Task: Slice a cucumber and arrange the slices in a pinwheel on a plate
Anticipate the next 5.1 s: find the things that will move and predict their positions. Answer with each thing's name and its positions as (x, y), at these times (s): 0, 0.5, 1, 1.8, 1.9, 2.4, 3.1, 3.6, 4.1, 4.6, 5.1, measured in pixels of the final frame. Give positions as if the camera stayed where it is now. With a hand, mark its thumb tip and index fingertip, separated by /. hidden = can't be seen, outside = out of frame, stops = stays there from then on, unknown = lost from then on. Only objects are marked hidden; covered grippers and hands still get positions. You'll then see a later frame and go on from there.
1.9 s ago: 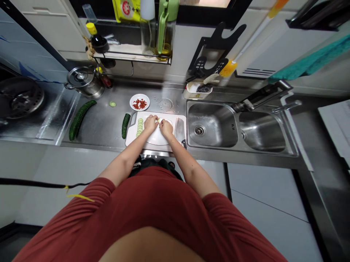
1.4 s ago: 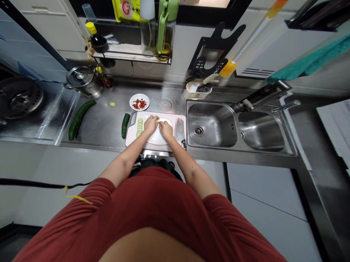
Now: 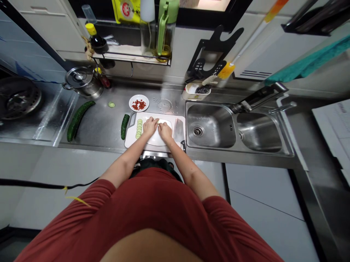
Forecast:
thin cucumber slice: (138, 135) (138, 135) (138, 135) (138, 135) (138, 135) (138, 137) (149, 128) (155, 128) (156, 127) (157, 126) (156, 123)
left hand: (158, 124)/(159, 120) (158, 123)/(159, 120) (156, 122)/(157, 118) (138, 137)/(135, 135) (137, 138)/(134, 137) (138, 138)/(135, 138) (148, 128)/(146, 126) (151, 125)/(150, 124) (155, 124)/(157, 127) (156, 127)/(153, 120) (157, 128)/(153, 117)
right hand: (159, 126)/(159, 125) (159, 126)/(159, 125) (160, 126)/(160, 124) (163, 137)/(161, 134) (164, 137)/(161, 134) (165, 138)/(162, 136) (159, 130)/(158, 126) (157, 126)/(157, 127) (159, 125)/(159, 127) stops

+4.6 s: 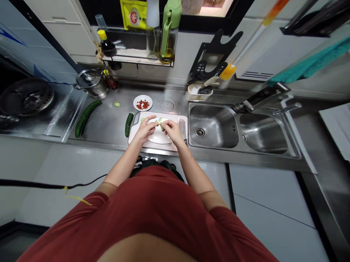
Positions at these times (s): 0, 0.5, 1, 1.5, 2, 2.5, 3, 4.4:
left hand: (159, 123)/(157, 117) (160, 124)/(156, 114) (160, 124)/(158, 114) (160, 123)/(159, 116) (159, 121)/(157, 120) (158, 124)/(158, 123) (157, 123)/(158, 122) (160, 126)/(163, 125)

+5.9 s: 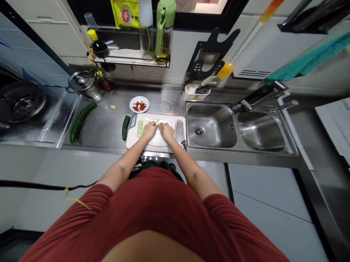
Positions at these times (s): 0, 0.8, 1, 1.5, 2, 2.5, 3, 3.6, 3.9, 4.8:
left hand: (157, 128)/(159, 127) (157, 127)/(159, 127) (157, 128)/(160, 127) (156, 129)/(159, 127) (156, 128)/(159, 127) (147, 127)/(150, 125) (144, 135)/(146, 132) (138, 137)/(136, 134) (139, 137)/(137, 135) (138, 136)/(138, 132)
right hand: (160, 127)/(160, 125) (160, 127)/(161, 125) (160, 127)/(161, 125) (163, 127)/(162, 126) (163, 127)/(162, 126) (168, 129)/(164, 126) (161, 142)/(157, 139) (164, 143)/(161, 141) (166, 143)/(163, 141) (168, 144)/(165, 141)

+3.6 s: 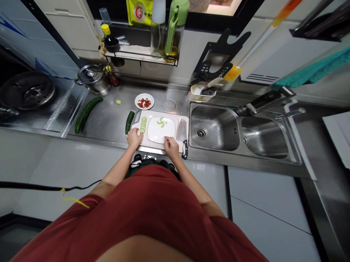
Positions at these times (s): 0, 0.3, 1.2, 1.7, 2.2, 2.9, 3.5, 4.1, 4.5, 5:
thin cucumber slice: (142, 131) (142, 131) (142, 130) (151, 122) (160, 125) (165, 116) (164, 112) (164, 112) (166, 113) (170, 124)
left hand: (141, 133)/(139, 130) (142, 133)/(140, 131) (141, 132)/(141, 128) (150, 123)/(149, 119) (162, 125)/(158, 117) (164, 112)/(164, 112) (165, 116)/(161, 106) (167, 116)/(162, 105) (168, 117)/(165, 107) (170, 126)/(168, 120)
right hand: (167, 140)/(164, 138) (168, 140)/(165, 138) (170, 141)/(167, 139) (170, 132)/(168, 129) (162, 121)/(161, 122) (167, 115)/(166, 116) (166, 117)/(165, 118) (168, 115)/(168, 118) (168, 116)/(169, 120) (172, 127)/(171, 128)

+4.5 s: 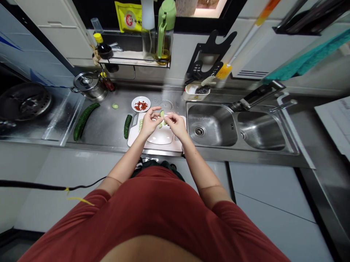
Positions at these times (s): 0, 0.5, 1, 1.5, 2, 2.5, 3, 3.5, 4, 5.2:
thin cucumber slice: (162, 114) (167, 125) (167, 129) stops
left hand: (165, 118)/(161, 109) (167, 127)/(165, 121) (167, 131)/(167, 126) (167, 131)/(168, 127) (166, 130)/(167, 127) (164, 134)/(168, 133) stops
right hand: (165, 117)/(166, 121) (169, 127)/(169, 128) (170, 131)/(169, 132) (170, 131)/(170, 132) (170, 132)/(169, 131) (169, 137)/(168, 135) stops

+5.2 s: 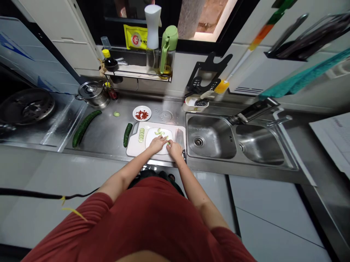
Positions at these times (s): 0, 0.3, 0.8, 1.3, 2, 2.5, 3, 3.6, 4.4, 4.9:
thin cucumber slice: (141, 140) (141, 140) (141, 140) (141, 140) (141, 140) (140, 140) (144, 136) (158, 133) (160, 134) (162, 135)
left hand: (164, 144)/(168, 142) (165, 143)/(168, 142) (166, 143)/(167, 143) (164, 141)/(167, 139) (139, 142)/(137, 139) (140, 142)/(138, 140) (144, 137)/(142, 136) (157, 132)/(156, 128) (158, 133)/(159, 131) (159, 133)/(160, 132)
right hand: (169, 145)/(169, 143) (170, 143)/(170, 141) (171, 144)/(171, 143) (170, 143)/(168, 141) (169, 145)/(167, 144) (169, 146)/(167, 144) (169, 146)/(167, 144) (161, 131)/(161, 130) (162, 131)/(161, 133) (163, 131)/(162, 133)

